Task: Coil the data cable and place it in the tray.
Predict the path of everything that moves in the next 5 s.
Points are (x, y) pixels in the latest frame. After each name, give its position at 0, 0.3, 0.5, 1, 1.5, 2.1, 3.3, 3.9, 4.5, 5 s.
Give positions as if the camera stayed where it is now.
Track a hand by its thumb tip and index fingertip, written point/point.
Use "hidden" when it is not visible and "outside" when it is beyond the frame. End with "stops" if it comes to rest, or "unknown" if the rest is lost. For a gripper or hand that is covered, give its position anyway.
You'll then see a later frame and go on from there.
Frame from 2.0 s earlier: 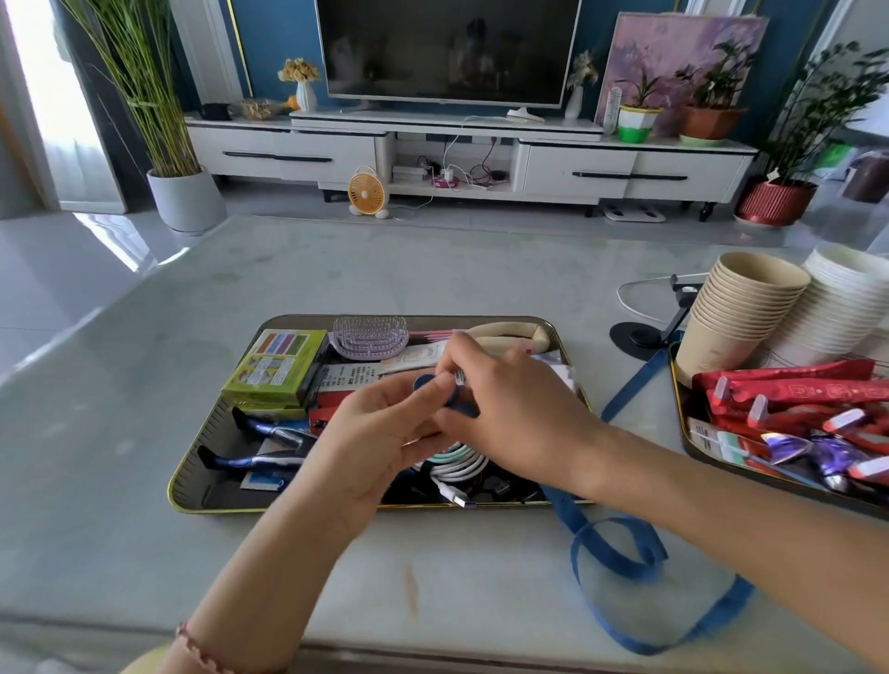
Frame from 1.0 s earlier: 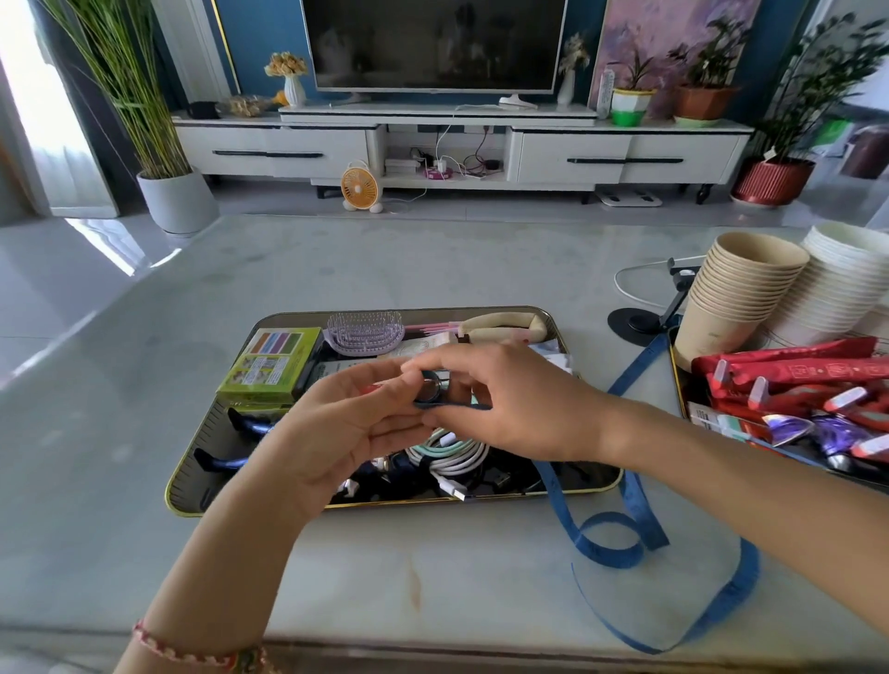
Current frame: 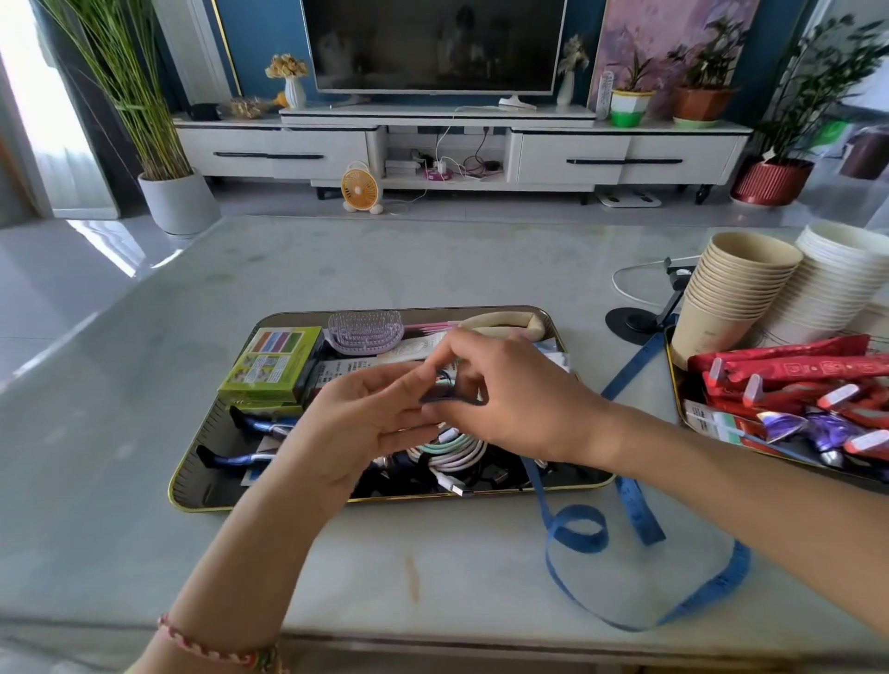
blue measuring tape: (444, 389) (443, 398) (440, 403) (447, 417) (449, 400) (457, 392) (427, 397) (428, 384) (422, 456) (445, 402)
left hand: (435, 373)/(453, 375) (450, 382)/(447, 382) (449, 380)/(450, 384) (467, 433)/(460, 404) (453, 405)/(463, 396) (457, 392)/(462, 380) (423, 387)/(437, 388) (451, 387)/(469, 394) (425, 476)/(447, 432) (477, 412)/(459, 397)
right hand: (423, 406)/(427, 378) (422, 421)/(411, 387) (428, 426)/(411, 400) (433, 447)/(411, 412) (423, 425)/(434, 389) (431, 412)/(445, 390) (433, 397)/(423, 379) (428, 399)/(435, 373) (416, 473)/(380, 450) (423, 421)/(454, 389)

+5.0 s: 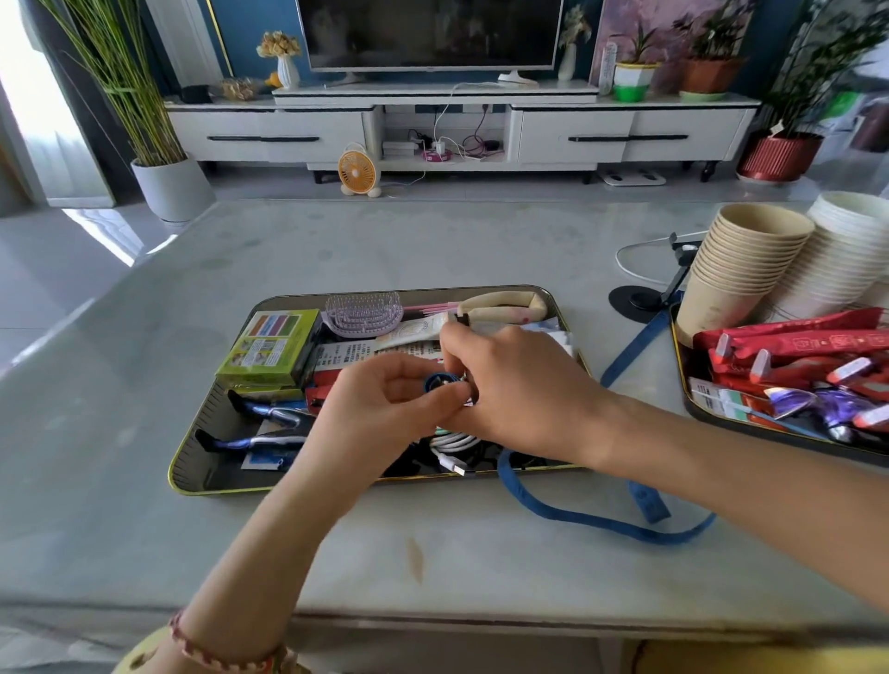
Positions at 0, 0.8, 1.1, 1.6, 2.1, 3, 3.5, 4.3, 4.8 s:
blue measuring tape: (444, 384) (441, 376) (438, 401) (443, 367) (428, 387) (437, 375) (484, 406) (483, 391) (483, 386)
left hand: (477, 393)/(459, 378) (479, 371)/(478, 387) (457, 403)/(467, 416) (437, 364)/(443, 372) (437, 361)/(437, 375) (442, 373)/(457, 370) (478, 419)/(485, 398) (458, 392)/(479, 369) (476, 422)/(511, 396)
right hand: (423, 403)/(454, 370) (434, 396)/(453, 358) (437, 421)/(427, 381) (429, 387)/(444, 351) (436, 401)/(425, 376) (431, 390)/(431, 359) (483, 394)/(481, 411) (477, 391)/(467, 393) (463, 410)/(445, 388)

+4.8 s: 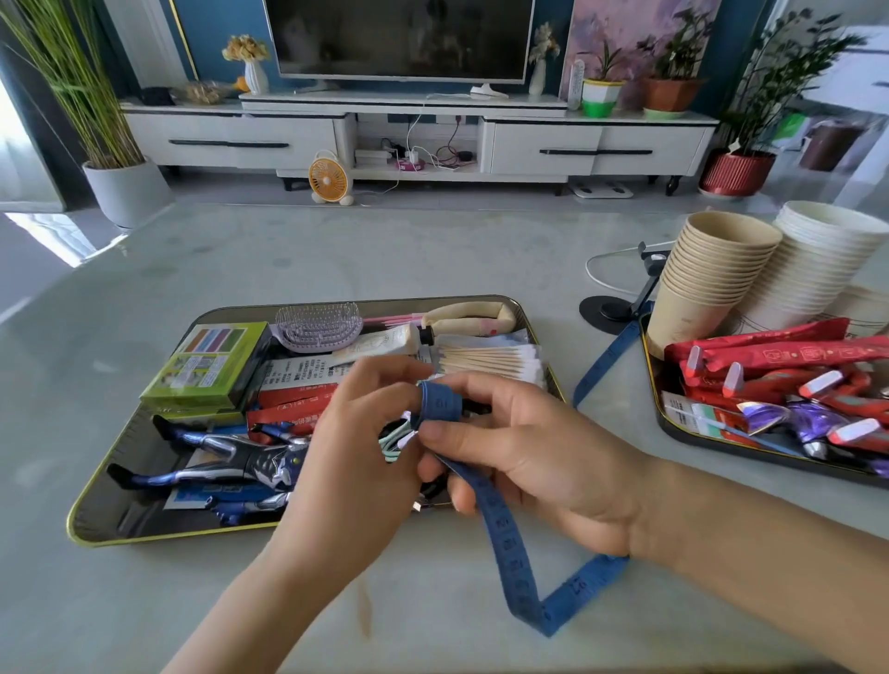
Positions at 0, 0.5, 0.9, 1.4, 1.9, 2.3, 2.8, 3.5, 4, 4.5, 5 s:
blue measuring tape: (439, 406) (445, 407) (445, 412) (448, 438) (434, 402) (419, 432) (442, 414) (429, 462) (445, 461) (446, 428) (436, 457)
right hand: (414, 435)/(395, 410) (436, 433)/(424, 396) (421, 410)/(406, 433) (435, 494)/(425, 425) (409, 427)/(435, 400) (414, 463)/(387, 417) (420, 431)/(443, 403) (413, 495)/(397, 442) (404, 509)/(414, 444) (403, 453)/(433, 410) (422, 499)/(384, 447)

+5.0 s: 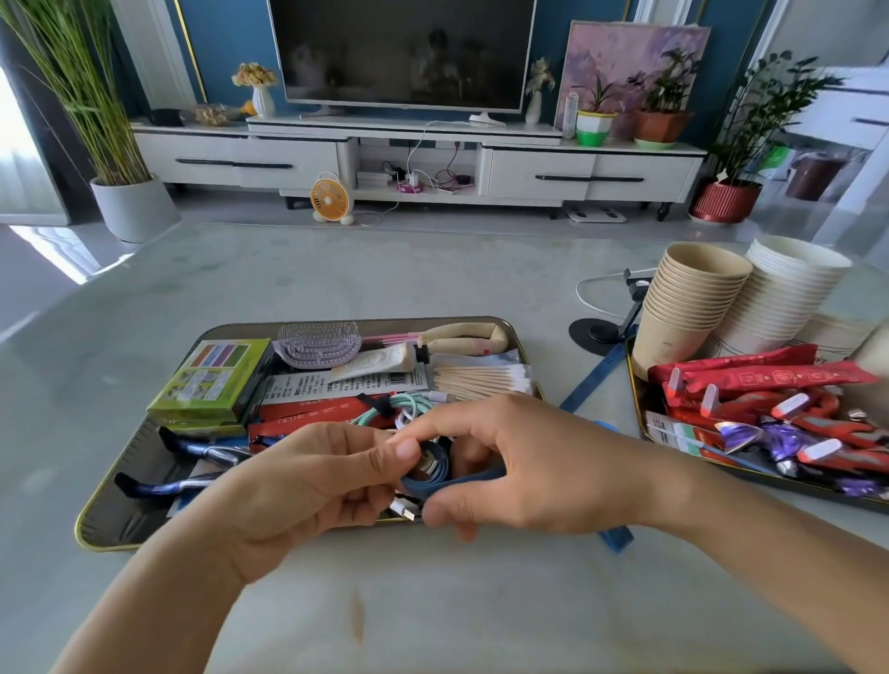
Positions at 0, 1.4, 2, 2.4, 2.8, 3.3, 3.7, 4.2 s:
blue measuring tape: (428, 470) (401, 469) (422, 454) (431, 434) (413, 464) (417, 447) (421, 435) (421, 445)
left hand: (428, 455)/(431, 480) (413, 444)/(438, 444) (452, 469)/(440, 439) (432, 435)/(450, 429) (421, 470)/(435, 435) (428, 438)/(426, 440) (442, 439)/(443, 441) (412, 430)/(417, 416)
right hand: (414, 509)/(380, 460) (398, 510)/(368, 454) (414, 499)/(380, 451) (404, 460)/(432, 426) (398, 506)/(380, 458) (404, 485)/(394, 436) (391, 463)/(422, 418) (386, 478)/(415, 438)

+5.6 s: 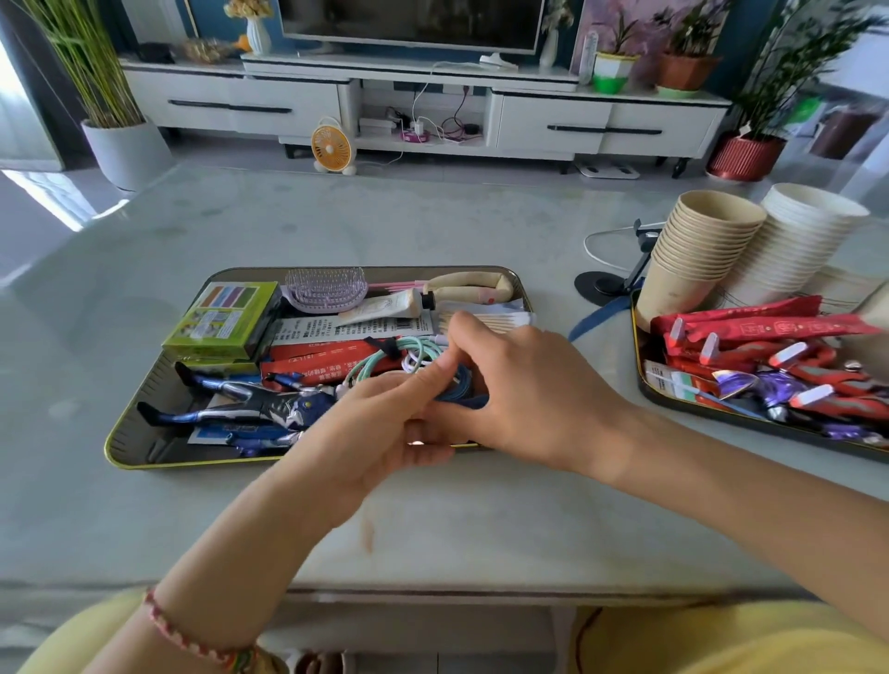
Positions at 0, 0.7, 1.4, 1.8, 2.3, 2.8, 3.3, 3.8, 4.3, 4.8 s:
blue measuring tape: (457, 385) (460, 383) (438, 391) (448, 382) (452, 385) (420, 382) (423, 438) (444, 365) (427, 398) (447, 378)
left hand: (462, 356)/(487, 399) (450, 362)/(471, 397) (445, 380)/(447, 423) (445, 355)/(448, 403) (443, 362)/(433, 417) (420, 354)/(428, 401) (442, 429)/(422, 488) (443, 345)/(471, 413) (447, 388)/(426, 454) (445, 349)/(459, 401)
right hand: (410, 407)/(458, 359) (405, 416)/(462, 367) (407, 427)/(423, 374) (412, 405)/(453, 368) (406, 406)/(443, 371) (420, 441)/(429, 407) (437, 446)/(394, 387) (419, 397)/(441, 351) (410, 425)/(399, 382) (397, 402)/(447, 365)

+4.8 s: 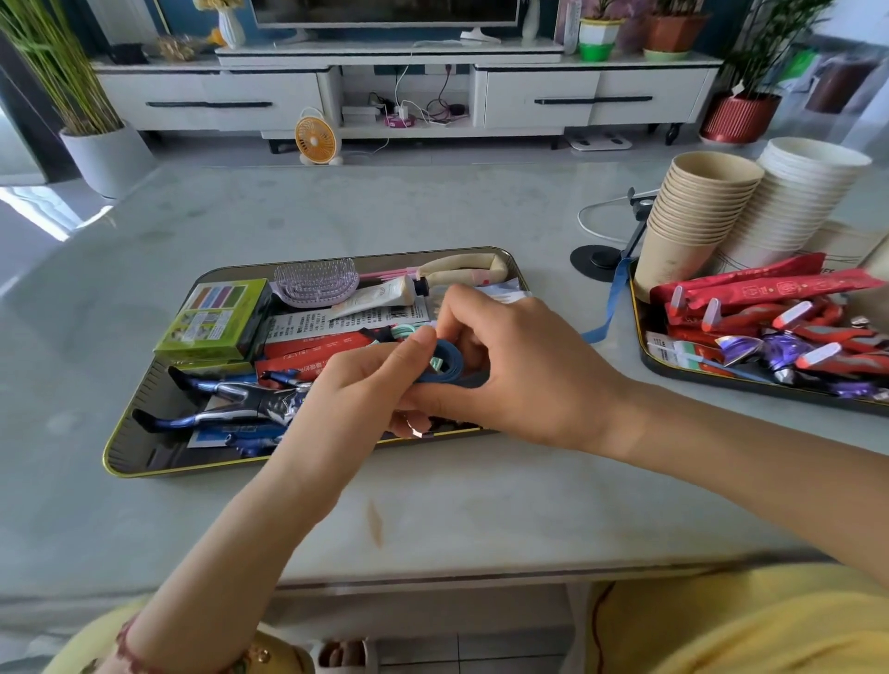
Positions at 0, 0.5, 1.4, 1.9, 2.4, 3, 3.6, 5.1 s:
blue measuring tape: (442, 363) (418, 412) (439, 378) (431, 388) (454, 366) (431, 388) (413, 351) (443, 382)
left hand: (436, 334)/(456, 386) (446, 358)/(442, 424) (437, 365)/(438, 413) (437, 380)/(427, 417) (450, 345)/(465, 388) (437, 360)/(436, 417) (418, 349)/(429, 333) (440, 370)/(460, 395)
right hand: (392, 391)/(441, 350) (427, 437)/(385, 381) (419, 415)/(424, 368) (440, 418)/(393, 363) (407, 393)/(461, 347) (422, 414)/(423, 375) (407, 388)/(383, 326) (399, 408)/(452, 356)

